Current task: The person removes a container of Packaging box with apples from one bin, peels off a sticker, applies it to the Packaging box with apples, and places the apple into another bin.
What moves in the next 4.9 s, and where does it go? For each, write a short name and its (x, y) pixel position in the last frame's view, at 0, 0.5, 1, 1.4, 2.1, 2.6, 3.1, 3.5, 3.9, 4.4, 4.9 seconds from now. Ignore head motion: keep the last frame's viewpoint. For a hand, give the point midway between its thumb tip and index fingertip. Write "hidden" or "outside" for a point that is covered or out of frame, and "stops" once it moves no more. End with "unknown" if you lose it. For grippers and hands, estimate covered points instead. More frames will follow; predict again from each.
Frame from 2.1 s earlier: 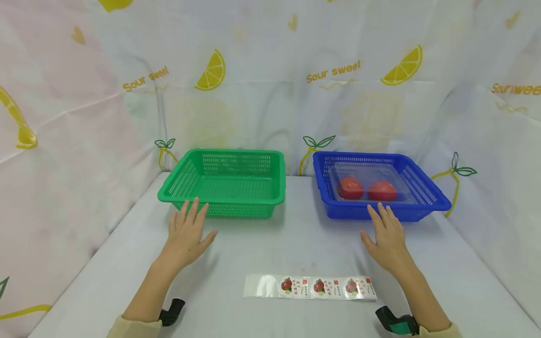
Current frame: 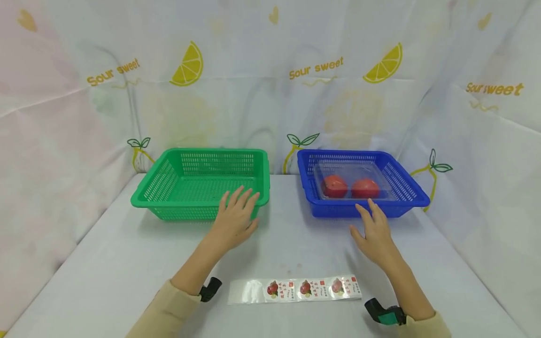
left hand: (253, 206) (272, 198) (290, 196) (293, 192) (301, 191) (305, 191) stops
right hand: (351, 217) (355, 214) (356, 209) stops

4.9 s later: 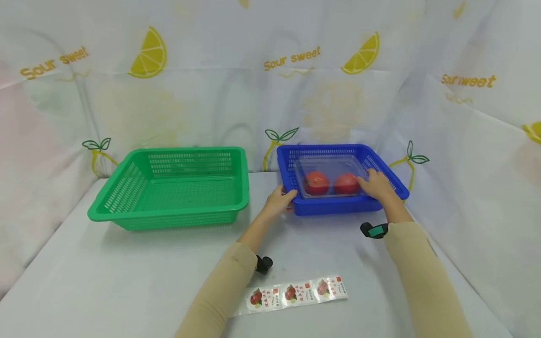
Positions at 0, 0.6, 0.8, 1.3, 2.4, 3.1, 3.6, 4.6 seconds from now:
clear plastic box of apples: (333, 177) (332, 178) (332, 178) (332, 178) (329, 175) (333, 168) (333, 164) (330, 163)
left hand: (290, 191) (290, 192) (291, 192) (291, 192) (290, 193) (290, 192) (290, 193) (280, 185)
right hand: (360, 173) (361, 176) (362, 175) (362, 175) (359, 171) (365, 166) stops

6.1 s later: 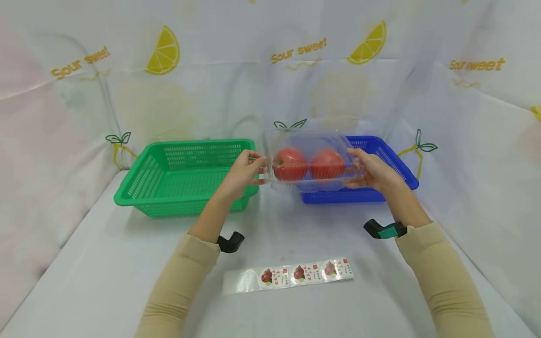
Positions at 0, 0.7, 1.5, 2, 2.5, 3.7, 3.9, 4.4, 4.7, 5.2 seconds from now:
clear plastic box of apples: (310, 160) (291, 177) (279, 213) (276, 227) (277, 233) stops
left hand: (259, 157) (235, 178) (220, 219) (219, 234) (219, 240) (220, 235) (221, 235) (220, 240) (211, 251) (214, 288)
right hand: (346, 157) (335, 175) (320, 213) (315, 225) (314, 231) (311, 231) (311, 232) (312, 228) (314, 223) (320, 219)

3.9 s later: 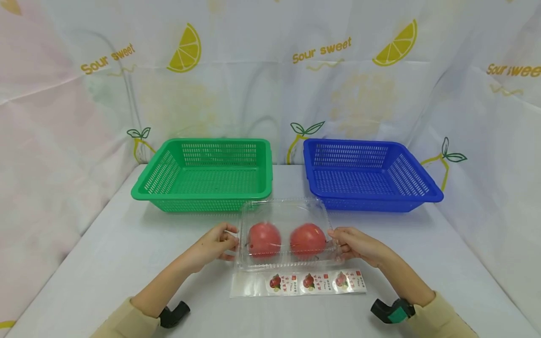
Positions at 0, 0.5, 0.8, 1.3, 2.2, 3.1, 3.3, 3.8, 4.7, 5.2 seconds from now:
left hand: (233, 236) (233, 241) (223, 252) (224, 289) (236, 302) (248, 309) (248, 309) (254, 314) (266, 305) (267, 304)
right hand: (326, 239) (327, 235) (329, 230) (336, 226) (274, 297) (273, 308) (273, 310) (273, 312) (275, 309) (277, 309)

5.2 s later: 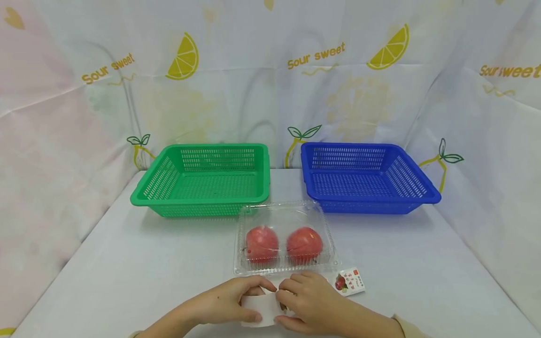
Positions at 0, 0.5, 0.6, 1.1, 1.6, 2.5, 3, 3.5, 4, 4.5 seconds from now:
sticker backing strip: (298, 297) (297, 299) (297, 299) (296, 297) (296, 297) (296, 296) (292, 290) (287, 288) (284, 289) (294, 292)
left hand: (264, 307) (266, 306) (267, 305) (266, 305) (265, 306) (261, 304) (250, 297) (241, 294) (238, 292) (236, 290)
right hand: (274, 312) (276, 304) (276, 303) (275, 301) (275, 301) (280, 299) (290, 287) (296, 279) (305, 270) (307, 266)

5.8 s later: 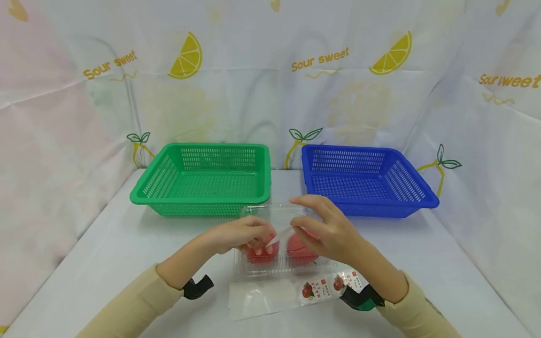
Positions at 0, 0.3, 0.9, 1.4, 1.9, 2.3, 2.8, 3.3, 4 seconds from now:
apple label sticker: (280, 237) (281, 234) (281, 225) stops
left hand: (267, 238) (268, 235) (265, 223) (265, 223) (266, 224) (266, 224) (266, 226) stops

